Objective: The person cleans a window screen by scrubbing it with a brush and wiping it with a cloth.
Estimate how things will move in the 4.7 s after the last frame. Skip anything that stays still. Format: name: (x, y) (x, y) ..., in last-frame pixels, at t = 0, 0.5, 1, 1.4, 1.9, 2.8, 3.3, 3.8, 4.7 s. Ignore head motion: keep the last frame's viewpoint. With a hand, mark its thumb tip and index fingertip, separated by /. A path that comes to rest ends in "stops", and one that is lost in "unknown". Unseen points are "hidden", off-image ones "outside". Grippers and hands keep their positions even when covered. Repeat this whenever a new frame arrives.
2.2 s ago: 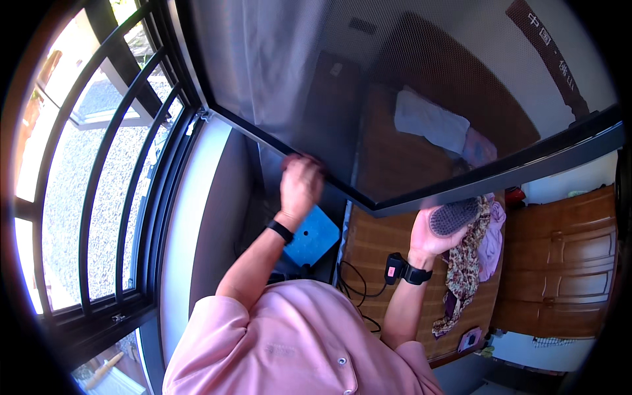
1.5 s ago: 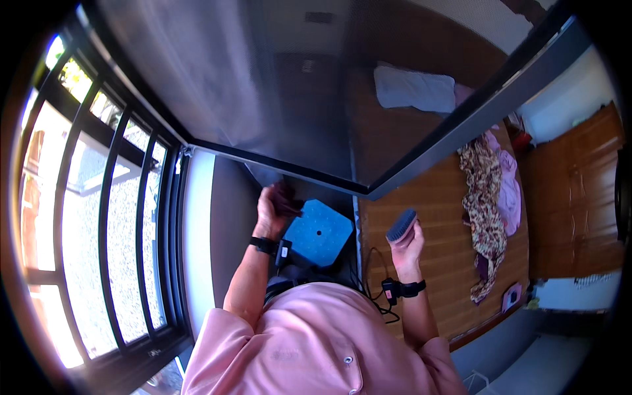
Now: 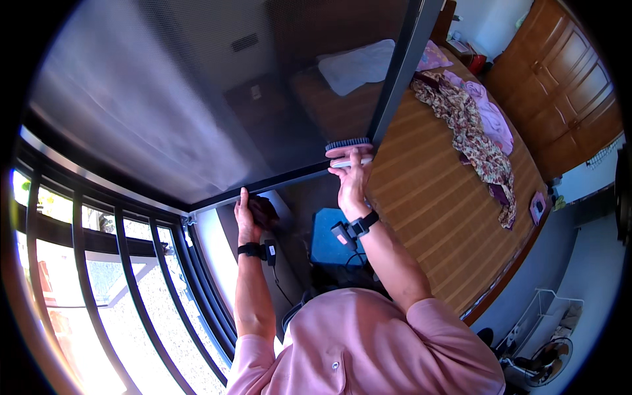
pink scrub brush with dark bristles: (349, 151) (347, 147) (276, 184) (291, 179) (394, 120) (392, 132) (396, 139) stops
dark red cloth: (262, 210) (247, 209) (246, 213) (247, 211) (240, 205) (296, 161) (335, 171) (351, 169) (321, 180)
dark-framed mesh window screen: (237, 84) (228, 83) (226, 82) (224, 82) (238, 85) (248, 90) (266, 91) (282, 89) (269, 86)
left hand: (244, 188)/(249, 192) (224, 189)/(241, 190) (223, 191)/(237, 193) (225, 188)/(238, 192) (227, 201)/(227, 196) (294, 165)/(288, 157) (327, 182)/(331, 168) (353, 182)/(356, 169) (324, 197)/(329, 189)
right hand: (349, 147)/(338, 152) (335, 156)/(356, 147) (280, 186)/(286, 169) (301, 185)/(303, 171) (413, 114)/(399, 112) (405, 126)/(389, 117) (410, 130)/(393, 123) (412, 131)/(395, 124) (413, 132)/(399, 123)

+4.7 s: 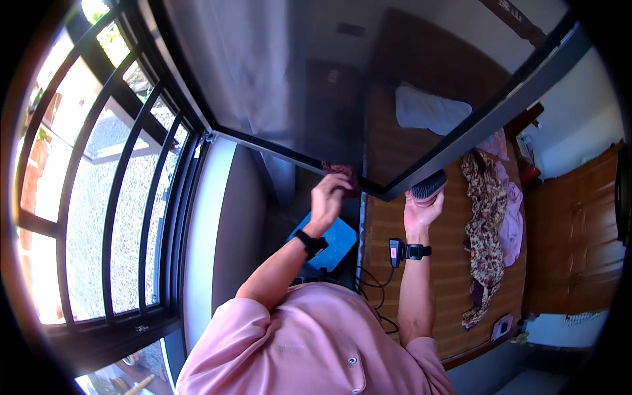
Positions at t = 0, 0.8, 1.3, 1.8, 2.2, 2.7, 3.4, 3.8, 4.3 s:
pink scrub brush with dark bristles: (429, 187) (387, 180) (346, 159) (289, 138) (376, 156) (357, 154) (374, 151) (372, 145) (368, 143)
dark red cloth: (343, 178) (276, 177) (269, 171) (268, 167) stops
dark-framed mesh window screen: (351, 74) (323, 62) (326, 57) (319, 48) (321, 47) (319, 45) (320, 45) (320, 43) (321, 40)
left hand: (336, 193)/(345, 189) (272, 143)/(280, 154) (259, 136)/(270, 147) (257, 129)/(265, 141) stops
right hand: (444, 188)/(436, 174) (372, 179)/(396, 184) (337, 165)/(354, 161) (291, 145)/(306, 137) (387, 157)/(377, 156) (364, 149)/(357, 151) (379, 147)/(363, 149) (379, 143)/(368, 148) (373, 137)/(370, 144)

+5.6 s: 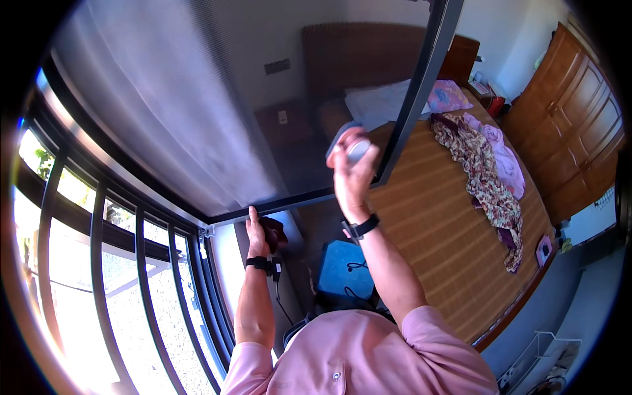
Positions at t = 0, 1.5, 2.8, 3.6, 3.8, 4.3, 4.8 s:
pink scrub brush with dark bristles: (348, 144) (320, 166) (381, 108) (381, 122) (377, 122) (377, 139) (350, 175)
dark-framed mesh window screen: (257, 97) (251, 82) (258, 65) (258, 67) (250, 66) (258, 65) (255, 66)
right hand: (332, 153)/(351, 152) (313, 177)/(332, 163) (360, 115)/(385, 108) (369, 116)/(389, 119) (366, 122)/(385, 122) (364, 142)/(383, 142) (343, 183)/(360, 172)

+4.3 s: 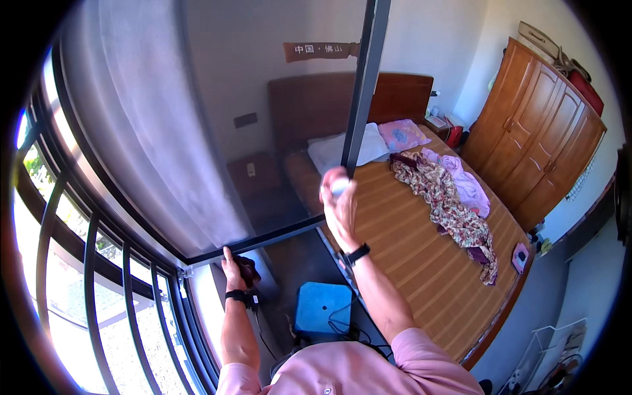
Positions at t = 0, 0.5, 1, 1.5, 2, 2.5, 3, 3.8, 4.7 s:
pink scrub brush with dark bristles: (336, 184) (315, 218) (314, 227) (307, 215) (308, 218) (301, 223) (262, 229) (248, 240) (297, 234)
dark-framed mesh window screen: (232, 120) (229, 121) (231, 144) (232, 150) (233, 149) (235, 151) (245, 152) (264, 142) (267, 144)
right hand: (324, 186)/(341, 186) (309, 225)/(324, 215) (307, 231)/(323, 223) (304, 223)/(317, 214) (309, 210)/(306, 218) (311, 215)/(298, 222) (268, 241)/(269, 228) (265, 244)/(238, 243) (310, 241)/(286, 235)

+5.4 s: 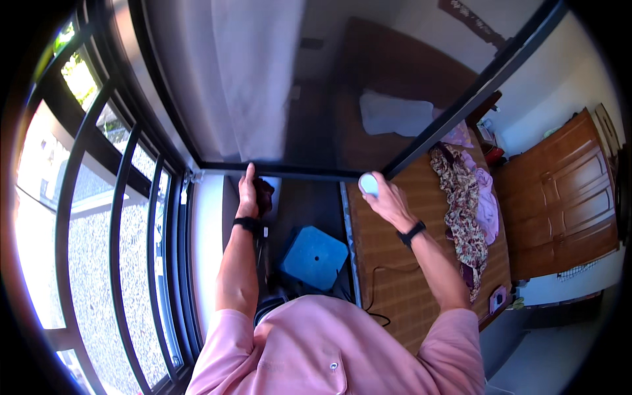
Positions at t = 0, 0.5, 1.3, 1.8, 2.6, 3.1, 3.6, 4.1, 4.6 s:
pink scrub brush with dark bristles: (369, 184) (446, 166) (413, 180) (410, 176) (407, 185) (406, 183) (404, 184) (408, 177) (406, 177)
dark red cloth: (263, 196) (258, 203) (379, 124) (398, 190) (444, 148) (390, 163) (416, 131) (383, 185) (432, 158)
dark-framed mesh window screen: (321, 74) (333, 63) (349, 59) (348, 55) (349, 65) (346, 57) (346, 57) (346, 56) (338, 68)
left hand: (249, 162)/(259, 177) (242, 169)/(251, 183) (376, 133)/(401, 121) (386, 191)/(408, 182) (439, 139)/(464, 125) (381, 162)/(392, 147) (418, 139)/(445, 127) (386, 198)/(411, 186) (440, 175)/(461, 158)
right hand: (370, 195)/(373, 172) (449, 158)/(444, 155) (423, 186)/(412, 180) (416, 185)/(406, 179) (416, 191)/(408, 184) (418, 190)/(408, 181) (416, 189)/(406, 182) (415, 183)/(399, 179) (415, 187)/(403, 175)

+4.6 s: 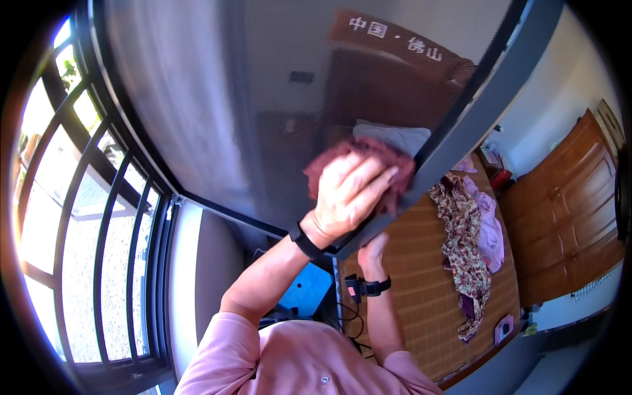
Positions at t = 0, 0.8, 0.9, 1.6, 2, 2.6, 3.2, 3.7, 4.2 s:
pink scrub brush with dark bristles: (374, 203) (374, 203) (379, 202) (382, 202) (380, 203) (384, 205) (382, 204) (385, 210) (388, 205)
dark red cloth: (361, 173) (323, 227) (325, 223) (335, 232) (358, 220) (257, 225) (244, 224) (285, 232) (323, 244)
dark-framed mesh window screen: (301, 99) (304, 102) (310, 100) (316, 113) (304, 131) (309, 133) (308, 131) (311, 135) (321, 135)
left hand: (378, 192)/(392, 169) (321, 235)/(328, 226) (317, 227)/(324, 216) (329, 235)/(340, 224) (354, 231)/(362, 218) (256, 221)/(256, 211) (259, 222)/(253, 218) (274, 226)/(273, 219) (335, 259)/(340, 248)
right hand: (383, 213)/(373, 201) (392, 210)/(381, 203) (394, 210)/(385, 202) (398, 207)/(389, 196) (390, 214)/(377, 202) (399, 215)/(392, 204) (393, 215)/(385, 207) (396, 221)/(387, 214) (401, 215)/(391, 206)

